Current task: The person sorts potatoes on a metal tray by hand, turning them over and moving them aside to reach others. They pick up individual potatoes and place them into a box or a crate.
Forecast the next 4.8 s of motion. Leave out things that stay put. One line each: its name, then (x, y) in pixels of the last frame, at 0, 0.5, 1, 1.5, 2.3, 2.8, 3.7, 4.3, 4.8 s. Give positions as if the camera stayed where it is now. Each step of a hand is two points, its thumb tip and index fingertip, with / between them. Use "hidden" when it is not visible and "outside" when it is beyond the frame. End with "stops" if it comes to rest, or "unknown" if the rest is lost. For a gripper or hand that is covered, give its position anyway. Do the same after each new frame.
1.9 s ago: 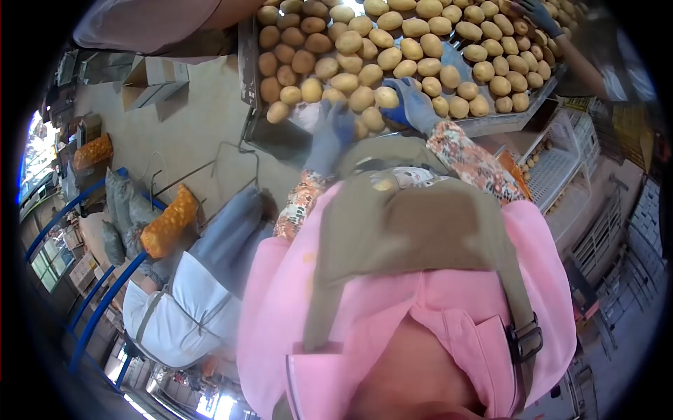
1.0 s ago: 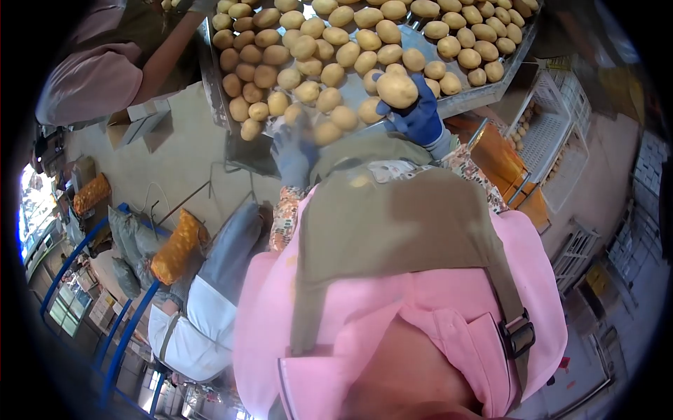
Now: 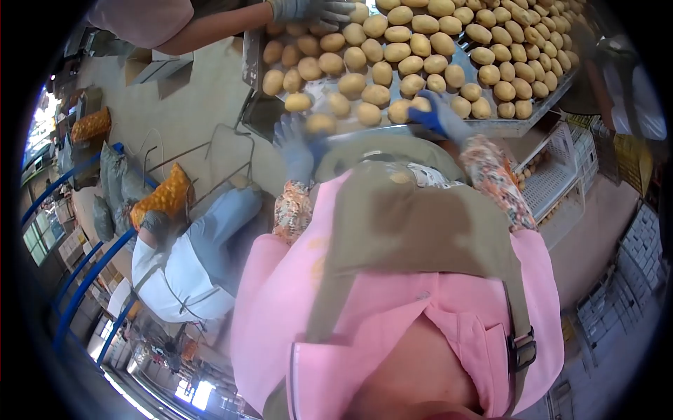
yellow potato: hidden hidden hidden (310, 91) (370, 105) (369, 108) hidden hidden hidden
yellow potato: hidden hidden hidden hidden hidden hidden hidden (337, 89) (319, 115)
yellow potato: hidden hidden hidden hidden hidden hidden hidden (410, 95) (417, 108)
left hand: (322, 132)/(294, 111) (314, 128)/(298, 114) (315, 89)/(305, 68) (328, 102)/(300, 78) (377, 130)/(356, 85) (378, 126)/(354, 87) (320, 90)/(306, 71) (358, 99)/(335, 71) (339, 118)/(318, 101)
right hand: (411, 114)/(420, 91) (415, 102)/(409, 88) (419, 93)/(415, 81) (411, 98)/(417, 79) (365, 114)/(364, 91) (370, 125)/(367, 89) (428, 97)/(446, 75) (399, 101)/(412, 81) (415, 116)/(411, 90)

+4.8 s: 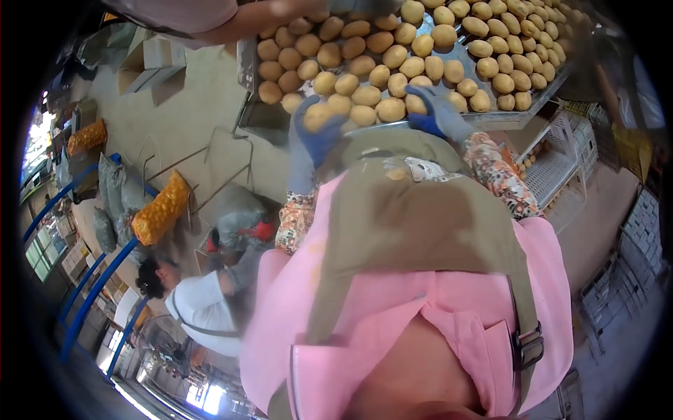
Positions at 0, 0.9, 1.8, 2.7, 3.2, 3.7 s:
yellow potato: (416, 104) (353, 100) (356, 107) hidden hidden hidden
left hand: (339, 119)/(316, 101) (340, 93)/(348, 79) (378, 112)/(372, 95) (332, 108)/(311, 93) (335, 101)/(319, 82) (327, 87)/(311, 68)
right hand: (414, 112)/(409, 86) (352, 124)/(340, 78) (361, 142)/(349, 92) (387, 73)/(375, 60) (384, 94)/(377, 86) (342, 119)/(330, 116)

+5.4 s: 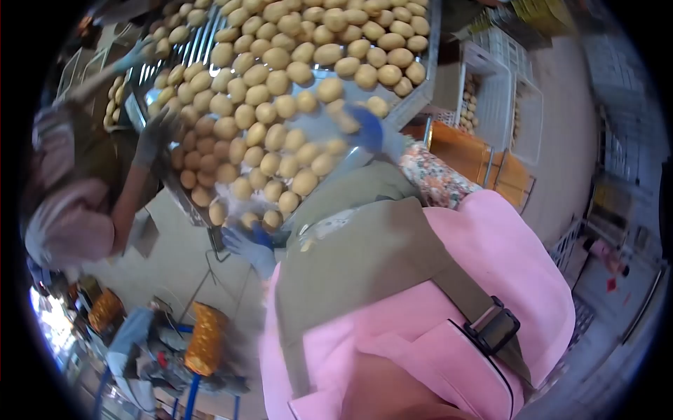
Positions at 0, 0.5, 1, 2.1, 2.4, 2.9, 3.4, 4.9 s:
yellow potato: (344, 118) (386, 137) hidden hidden hidden hidden hidden hidden
left hand: (253, 218)/(229, 218) (287, 174)/(267, 155) (273, 191)/(246, 178) (232, 180)/(225, 175) (227, 163)/(215, 160) (220, 111)/(208, 106) (237, 133)/(232, 133) (287, 177)/(297, 179)
right hand: (343, 136)/(337, 120) (375, 154)/(374, 136) (332, 154)/(320, 144) (329, 141)/(322, 121) (285, 182)/(272, 172) (312, 152)/(304, 142) (308, 157)/(298, 139) (317, 167)/(303, 148)

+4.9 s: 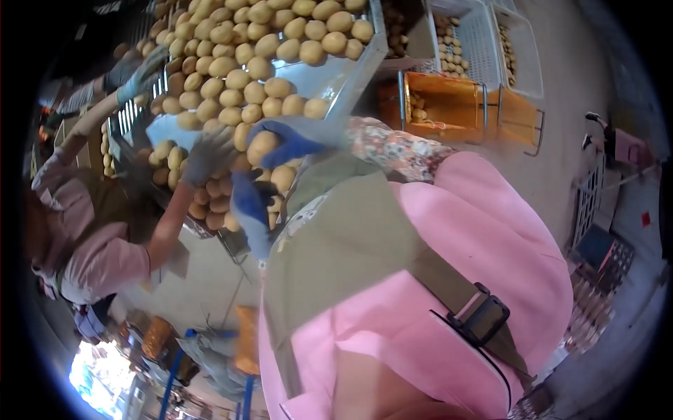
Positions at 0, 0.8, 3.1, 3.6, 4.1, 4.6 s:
oblong yellow potato: (263, 147) (299, 137) hidden hidden hidden hidden
left hand: (245, 176)/(260, 174) (278, 218)/(259, 207) (280, 158)/(260, 142) (239, 212)/(215, 218) (255, 225)/(239, 241) (239, 156)/(211, 167)
right hand: (265, 159)/(252, 144) (304, 157)/(286, 129) (290, 147)/(276, 141) (280, 196)/(275, 207) (282, 154)/(256, 159) (200, 85)/(193, 80)

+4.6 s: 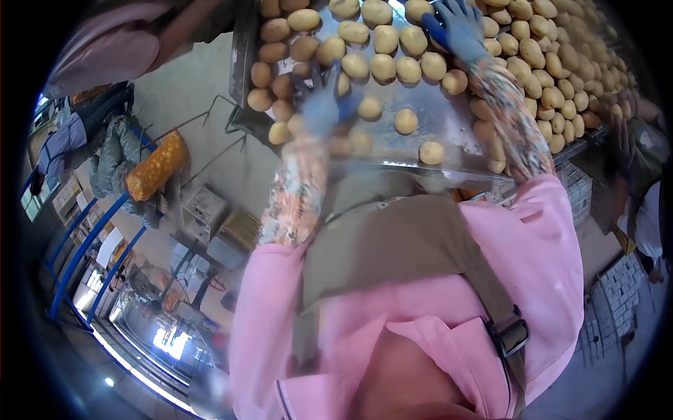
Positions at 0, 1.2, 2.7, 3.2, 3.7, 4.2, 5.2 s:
yellow potato: hidden hidden (384, 124) (412, 146) (440, 128) hidden hidden
left hand: (356, 97)/(325, 65) (302, 153)/(285, 143) (312, 141)/(298, 122) (375, 130)/(382, 114) (332, 141)/(326, 120) (301, 141)/(298, 119) (318, 139)/(317, 117)
right hand: (426, 26)/(427, 11) (446, 160)/(454, 125) (342, 138)/(344, 120) (415, 145)/(397, 135) (423, 128)/(436, 117) (389, 90)/(389, 72) (484, 76)/(501, 64)

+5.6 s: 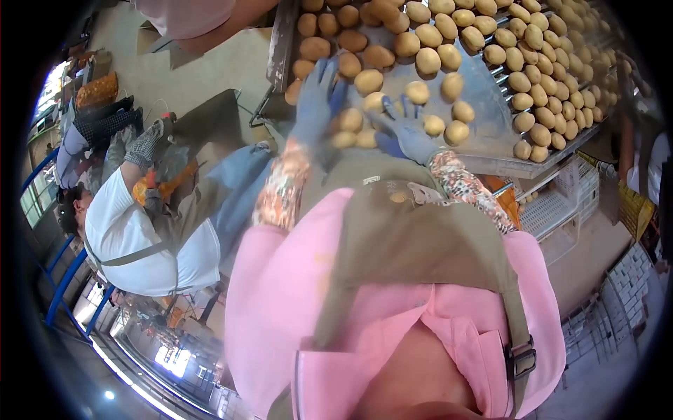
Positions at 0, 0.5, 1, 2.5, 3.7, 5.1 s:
left hand: (342, 83)/(336, 60) (382, 96)/(374, 75) (305, 97)/(287, 83) (384, 116)/(372, 93) (402, 146)/(404, 119) (433, 120)/(431, 91)
right hand: (380, 136)/(377, 113) (445, 148)/(458, 124) (451, 21)/(435, 28) (491, 58)/(475, 42) (535, 149)/(512, 139) (512, 96)/(523, 79)

